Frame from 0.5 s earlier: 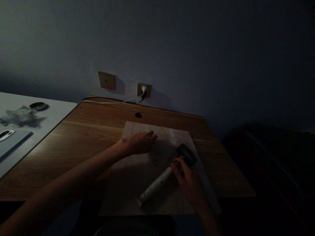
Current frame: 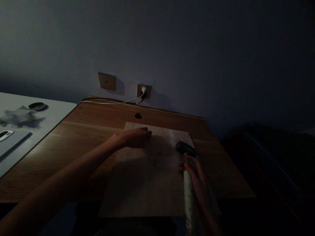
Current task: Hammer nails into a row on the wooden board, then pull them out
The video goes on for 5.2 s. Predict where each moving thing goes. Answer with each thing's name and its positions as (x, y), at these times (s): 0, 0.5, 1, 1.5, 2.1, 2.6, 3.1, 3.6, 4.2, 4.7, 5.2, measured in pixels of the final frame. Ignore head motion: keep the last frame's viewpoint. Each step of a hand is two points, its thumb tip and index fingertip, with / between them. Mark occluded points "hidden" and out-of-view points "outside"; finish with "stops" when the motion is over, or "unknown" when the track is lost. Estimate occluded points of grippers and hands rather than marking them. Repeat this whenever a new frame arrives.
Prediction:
black-headed mallet with white handle: (188, 178) (190, 177) (192, 173) (195, 173) (196, 173) (196, 174) (203, 175) (197, 163) (192, 163) stops
left hand: (142, 143)/(146, 140) (142, 138)/(143, 139) (158, 146)/(159, 145) (180, 156)/(180, 155) (178, 139)/(179, 138) (180, 139)/(181, 141) (179, 139)/(181, 139) (178, 139)/(182, 134) (178, 139)/(182, 134) (179, 139)/(182, 134) (172, 147)/(176, 144)
right hand: (186, 162)/(186, 158) (192, 162)/(190, 156) (192, 161)/(198, 156) (194, 161)/(201, 156) (194, 161)/(195, 156) (193, 161)/(192, 157) (195, 161)/(190, 157) (191, 155)/(191, 145) (187, 156)/(190, 145) (187, 155)/(191, 145) (189, 156)/(193, 145)

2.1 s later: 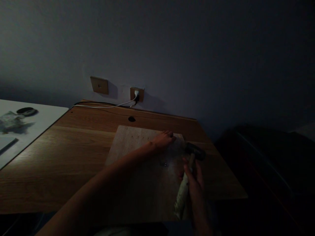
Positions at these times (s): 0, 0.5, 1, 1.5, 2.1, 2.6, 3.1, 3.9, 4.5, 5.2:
black-headed mallet with white handle: (188, 175) (187, 177) (194, 178) (189, 165) (184, 166) (184, 165) (185, 166) (185, 167) (186, 168) (185, 162)
left hand: (171, 141)/(173, 141) (173, 142)/(174, 144) (172, 141)/(174, 142) (171, 141)/(176, 137) (171, 141)/(175, 136) (172, 141)/(175, 136) (164, 150)/(169, 146) (162, 143)/(167, 143) (165, 140)/(168, 140) (164, 141)/(169, 136)
right hand: (185, 163)/(188, 159) (184, 164)/(184, 160) (186, 163)/(183, 160) (182, 157)/(183, 148) (178, 158)/(183, 147) (178, 158)/(183, 147) (180, 158)/(185, 147) (179, 158)/(184, 148) (182, 155)/(184, 150) (178, 150)/(178, 151)

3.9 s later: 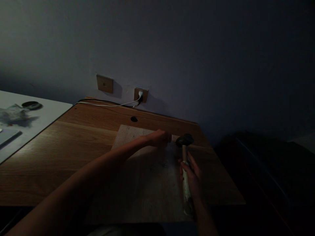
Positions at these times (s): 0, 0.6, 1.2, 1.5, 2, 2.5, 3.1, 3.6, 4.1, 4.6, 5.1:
black-headed mallet with white handle: (186, 169) (186, 171) (186, 165) (181, 163) (179, 165) (178, 165) (178, 164) (182, 166) (181, 166) (179, 166) (178, 165)
left hand: (163, 144)/(169, 144) (166, 141)/(169, 142) (166, 142)/(171, 138) (167, 141)/(171, 138) (166, 141)/(170, 137) (166, 141)/(170, 136) (167, 141)/(170, 137) (165, 158)/(162, 154) (157, 148)/(158, 150) (159, 139)/(160, 142) (159, 140)/(164, 138)
right hand: (181, 160)/(185, 150) (183, 157)/(185, 152) (180, 152)/(180, 153) (176, 151)/(174, 148) (175, 154)/(176, 146) (175, 154)/(177, 145) (174, 154)/(176, 145) (178, 154)/(180, 146) (177, 154)/(179, 146) (176, 154)/(176, 146) (175, 156)/(174, 146)

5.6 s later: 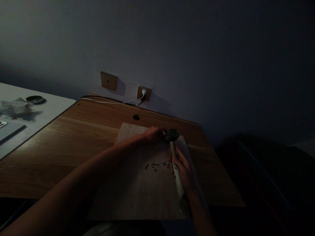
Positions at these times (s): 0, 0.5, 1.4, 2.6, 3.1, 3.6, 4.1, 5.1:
black-headed mallet with white handle: (175, 165) (175, 165) (182, 165) (180, 165) (171, 163) stops
left hand: (160, 139)/(166, 135) (160, 139)/(166, 134) (162, 162)/(170, 162) (154, 138)/(158, 138) (154, 138)/(160, 133) stops
right hand: (172, 155)/(174, 145) (172, 155)/(174, 145) (181, 155)/(181, 146) (177, 155)/(178, 144) (166, 153)/(169, 142) stops

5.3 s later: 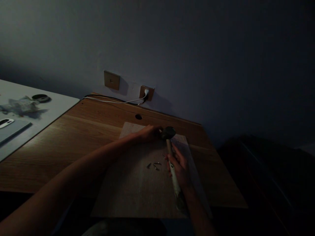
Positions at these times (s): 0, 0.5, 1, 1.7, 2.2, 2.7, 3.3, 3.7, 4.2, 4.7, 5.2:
black-headed mallet with white handle: (172, 163) (179, 161) (180, 161) (177, 161) (176, 161) (169, 162) (166, 162) (172, 159) (177, 159) (176, 160) (172, 161)
left hand: (157, 139)/(163, 132) (160, 154)/(165, 152) (155, 143)/(158, 145) (151, 134)/(153, 136) (152, 134)/(154, 137) (152, 137)/(157, 132) (151, 137)/(154, 132) (152, 142)/(154, 139) (155, 158)/(159, 161) (147, 133)/(148, 136) (146, 135)/(151, 137)
right hand: (167, 153)/(170, 143) (179, 151)/(184, 141) (178, 151)/(181, 140) (175, 152)/(178, 141) (174, 152)/(177, 140) (166, 156)/(167, 142) (162, 155)/(163, 141) (169, 153)/(173, 139) (175, 151)/(179, 140) (174, 151)/(177, 139) (169, 153)/(169, 141)

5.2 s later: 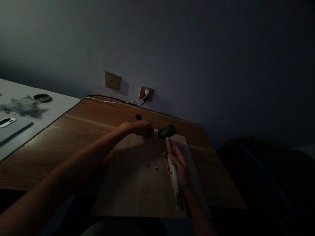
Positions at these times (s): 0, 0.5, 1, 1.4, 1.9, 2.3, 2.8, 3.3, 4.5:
black-headed mallet with white handle: (171, 161) (162, 159) (160, 160) (161, 160) (173, 157) (174, 158) (170, 158) (167, 158) (155, 160)
left hand: (146, 135)/(150, 137) (146, 136)/(149, 133) (145, 135)/(150, 132) (145, 137)/(151, 133) (153, 164)/(160, 162) (153, 163)/(160, 164) (140, 133)/(145, 135) (141, 133)/(143, 135) (142, 135)/(147, 127)
right hand: (169, 153)/(169, 141) (158, 151)/(160, 138) (156, 152)/(158, 140) (156, 152)/(158, 140) (173, 147)/(174, 138) (173, 147)/(172, 138) (169, 148)/(170, 137) (166, 148)/(167, 137) (151, 152)/(152, 139)

